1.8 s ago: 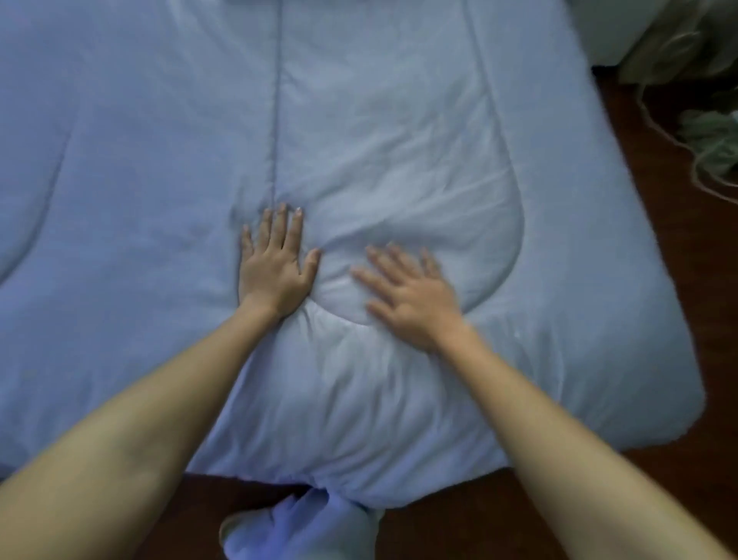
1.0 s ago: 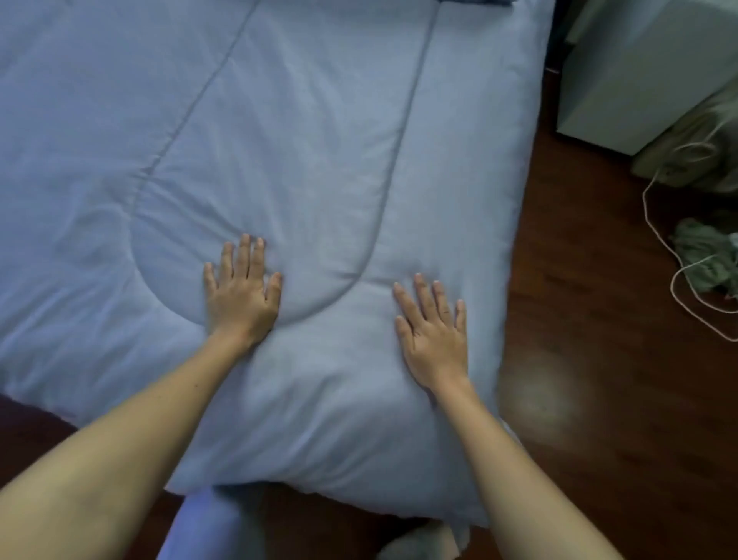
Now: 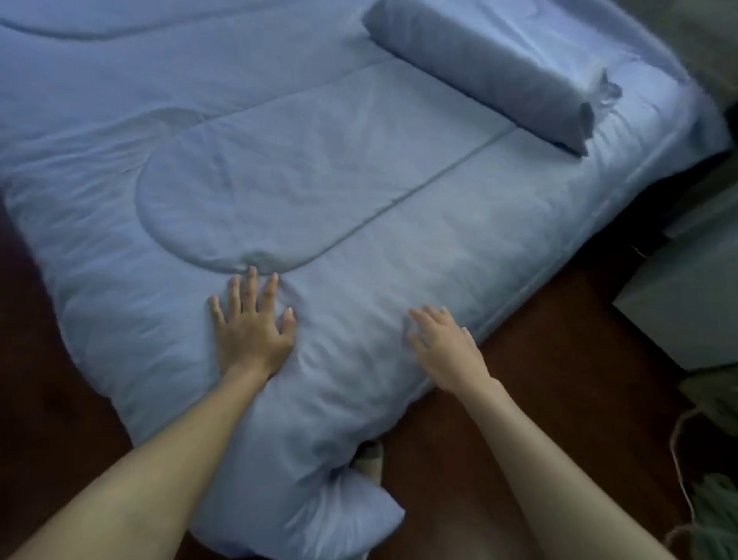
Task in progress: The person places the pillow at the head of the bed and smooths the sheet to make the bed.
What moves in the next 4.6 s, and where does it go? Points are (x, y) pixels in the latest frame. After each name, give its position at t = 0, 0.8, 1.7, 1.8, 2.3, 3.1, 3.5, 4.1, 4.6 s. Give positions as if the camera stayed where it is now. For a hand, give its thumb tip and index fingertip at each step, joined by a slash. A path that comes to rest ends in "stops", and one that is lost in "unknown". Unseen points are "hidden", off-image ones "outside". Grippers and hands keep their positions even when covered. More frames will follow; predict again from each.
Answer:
lavender pillow: (496, 64) (496, 64) (496, 64) (496, 64) (496, 64) (496, 64) (496, 64) (492, 94) (505, 93)
left hand: (287, 316)/(270, 282) (352, 198)/(324, 181) (514, 158)/(492, 153) (522, 160)/(494, 153) (526, 157)/(501, 146) (559, 72)/(535, 67) (554, 86)/(527, 81) (555, 51)/(535, 42) (528, 63)/(500, 88)
right hand: (413, 331)/(412, 304) (501, 239)/(490, 220) (574, 193)/(561, 173) (594, 192)/(583, 174) (599, 142)/(595, 132) (593, 49)/(575, 37) (561, 63)/(546, 52) (565, 55)/(562, 64) (587, 33)/(577, 50)

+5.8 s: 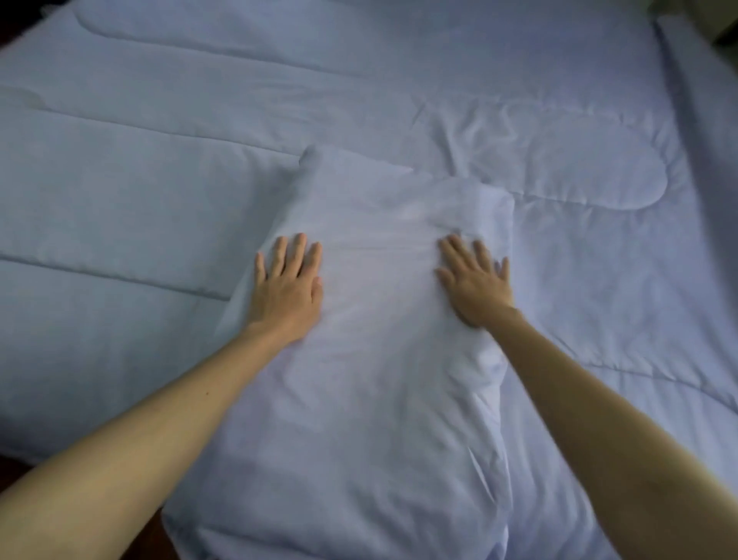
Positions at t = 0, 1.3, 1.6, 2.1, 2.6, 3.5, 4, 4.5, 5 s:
lavender pillow: (369, 341) (360, 354) (362, 353) (524, 329) outside outside outside stops
left hand: (319, 279)/(311, 251) (285, 307)/(263, 319) (289, 315)/(268, 327) (465, 288)/(440, 296) outside outside outside outside unknown
right hand: (444, 268)/(447, 239) (443, 360)/(480, 366) (451, 376)/(466, 389) outside outside outside outside outside unknown

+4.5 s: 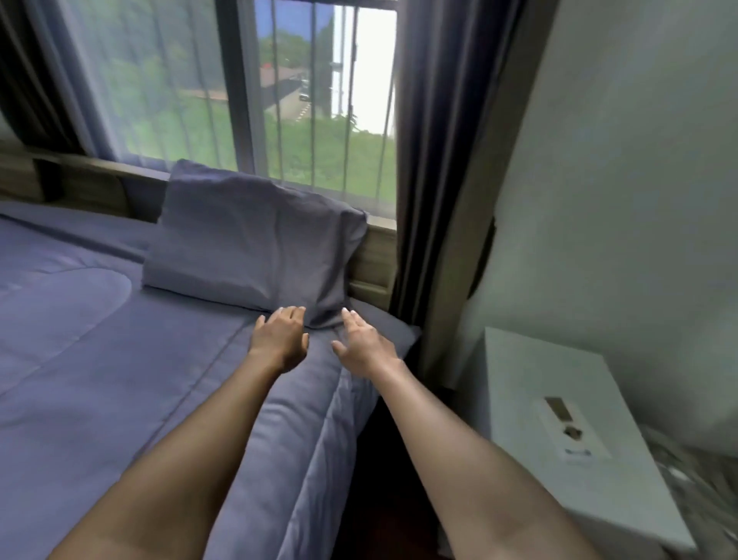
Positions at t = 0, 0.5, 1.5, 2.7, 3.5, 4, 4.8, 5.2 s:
small white picture frame: (571, 428) (571, 428) (571, 428) (574, 428) (559, 317) (593, 305) (592, 291) (599, 287)
left hand: (310, 333)/(302, 305) (478, 436)/(472, 400) (574, 425)/(563, 410) (578, 442)/(550, 438) (549, 298)/(550, 291) (596, 255)/(566, 251) (582, 286)/(582, 286) (585, 285)/(586, 283)
right hand: (335, 342)/(348, 308) (531, 447)/(546, 403) (633, 426)/(635, 407) (602, 439)/(606, 449) (613, 325)/(608, 320) (624, 287)/(611, 296) (625, 327)/(607, 293) (654, 304)/(619, 290)

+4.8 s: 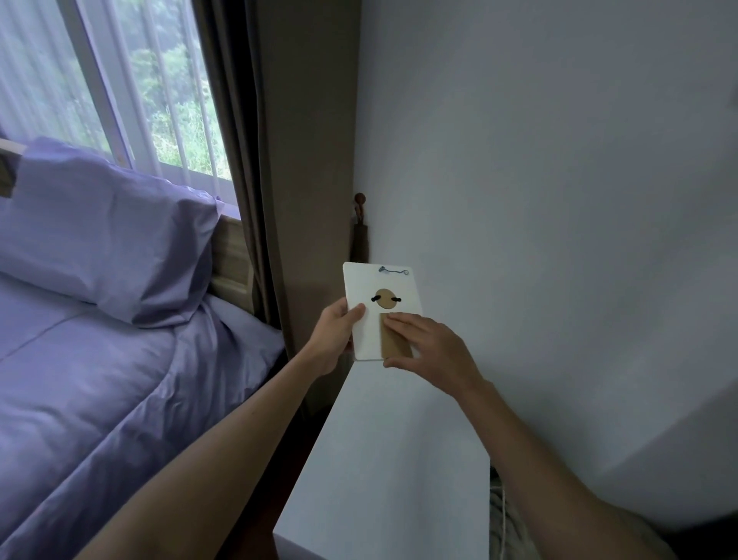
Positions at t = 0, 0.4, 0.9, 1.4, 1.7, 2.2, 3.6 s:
small white picture frame: (385, 311) (383, 307) (377, 296) (411, 306) (415, 368) (409, 406) (400, 414)
left hand: (360, 305)/(370, 304) (360, 303)/(369, 301) (358, 293)/(361, 287) (409, 331)/(406, 303) (370, 344)/(362, 333) (376, 390)/(383, 385) (382, 396)/(376, 387)
right hand: (384, 361)/(386, 315) (398, 335)/(389, 313) (396, 330)/(393, 310) (411, 285)/(414, 300) (434, 336)/(432, 331) (426, 390)/(427, 382) (426, 400)/(427, 389)

